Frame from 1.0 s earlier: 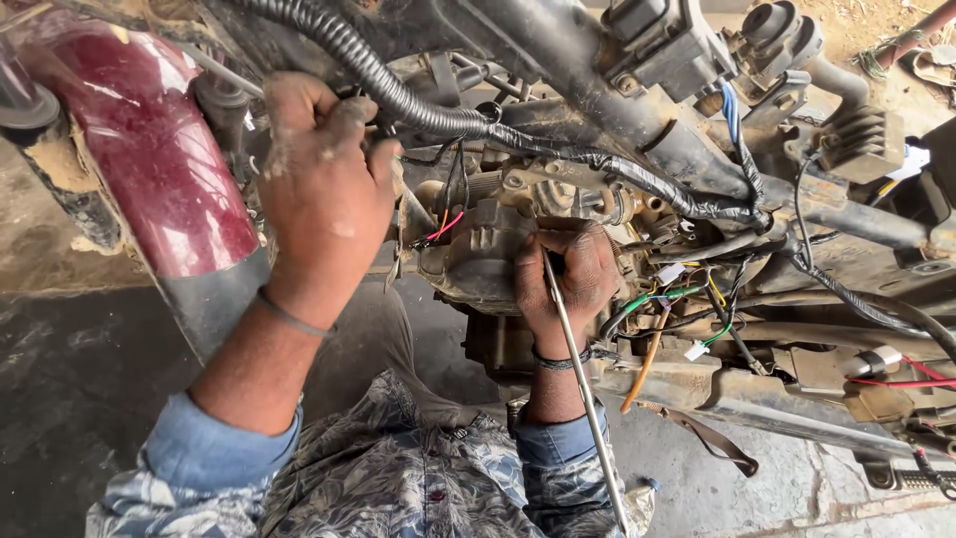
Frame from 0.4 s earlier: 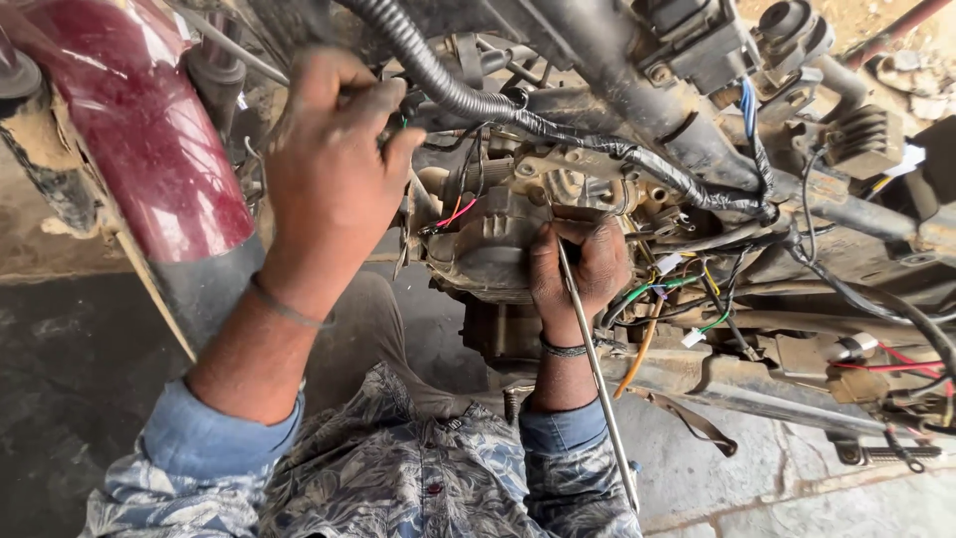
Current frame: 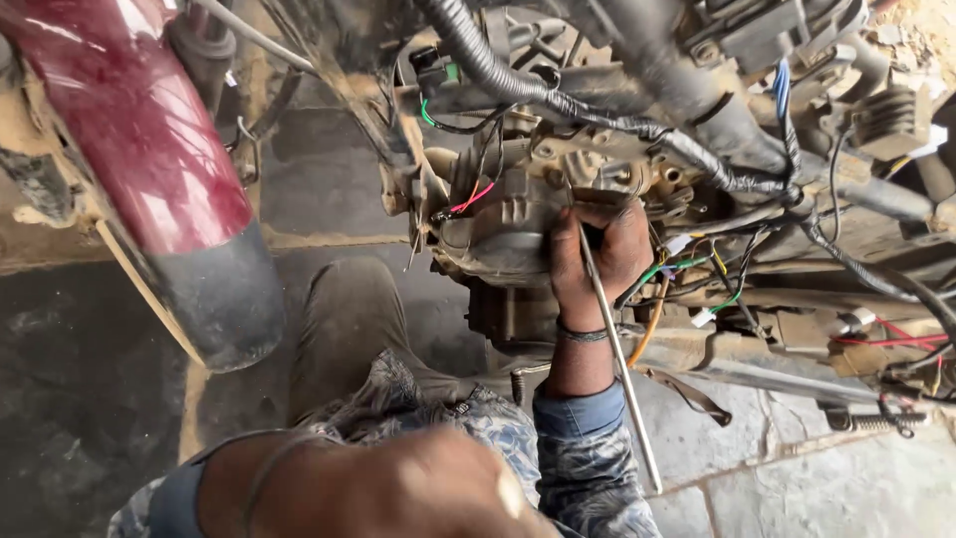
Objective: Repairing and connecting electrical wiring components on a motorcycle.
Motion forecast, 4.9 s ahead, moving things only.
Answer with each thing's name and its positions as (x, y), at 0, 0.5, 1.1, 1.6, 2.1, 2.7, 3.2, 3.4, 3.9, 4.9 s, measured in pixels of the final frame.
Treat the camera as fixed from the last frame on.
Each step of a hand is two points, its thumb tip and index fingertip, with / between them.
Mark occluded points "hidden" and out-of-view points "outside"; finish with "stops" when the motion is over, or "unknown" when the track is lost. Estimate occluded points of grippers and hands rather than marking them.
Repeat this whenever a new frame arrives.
long steel rod tool: (618, 356) (610, 361) (608, 344) (610, 354) (570, 436) (562, 312) (618, 373) (660, 433) (693, 389) (695, 374)
red-handled screwdriver: hidden hidden hidden hidden hidden (355, 428) (469, 376) (476, 382) (531, 386) (664, 396)
left hand: (482, 534)/(456, 510) outside (454, 369)/(466, 356) (400, 359)/(399, 338) (378, 385)/(379, 373) (421, 386)/(432, 381) (487, 353)/(498, 340) (486, 343)/(488, 318) (653, 350)/(649, 302) (692, 404)/(680, 354)
right hand: (568, 207)/(577, 213) (566, 212)/(576, 218) (566, 205)/(578, 211) (573, 211)/(587, 217) (499, 380)/(499, 349) (517, 349)/(511, 334) (563, 385)/(550, 366) (630, 389)/(624, 374) (653, 376)/(636, 367) (647, 378)/(628, 363)

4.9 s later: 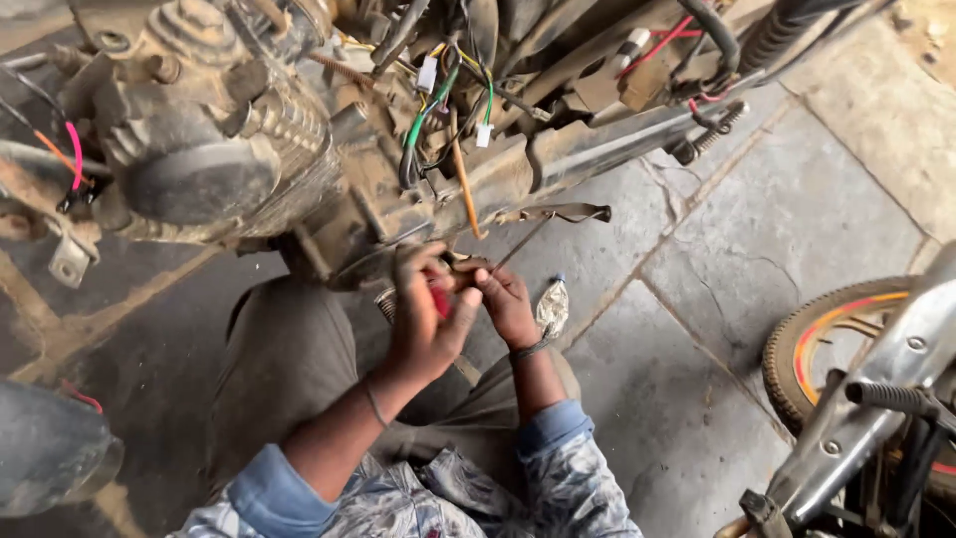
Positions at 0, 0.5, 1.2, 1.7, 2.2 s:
long steel rod tool: (517, 247) (461, 319) (416, 377) (409, 390) (404, 395)
red-handled screwdriver: (439, 297) (406, 411) (424, 401) (423, 407) (426, 399)
green wire bundle with white connector: (420, 123) (420, 123) (420, 165) (412, 157) (403, 151)
left hand: (466, 288)/(434, 248) (404, 175)/(369, 124) (378, 123)/(409, 122) (381, 129)/(406, 139) (374, 124)/(407, 132)
right hand: (475, 279)/(457, 275) (420, 396)/(411, 405) (429, 394)/(436, 399) (418, 406)/(436, 400) (429, 395)/(433, 393)

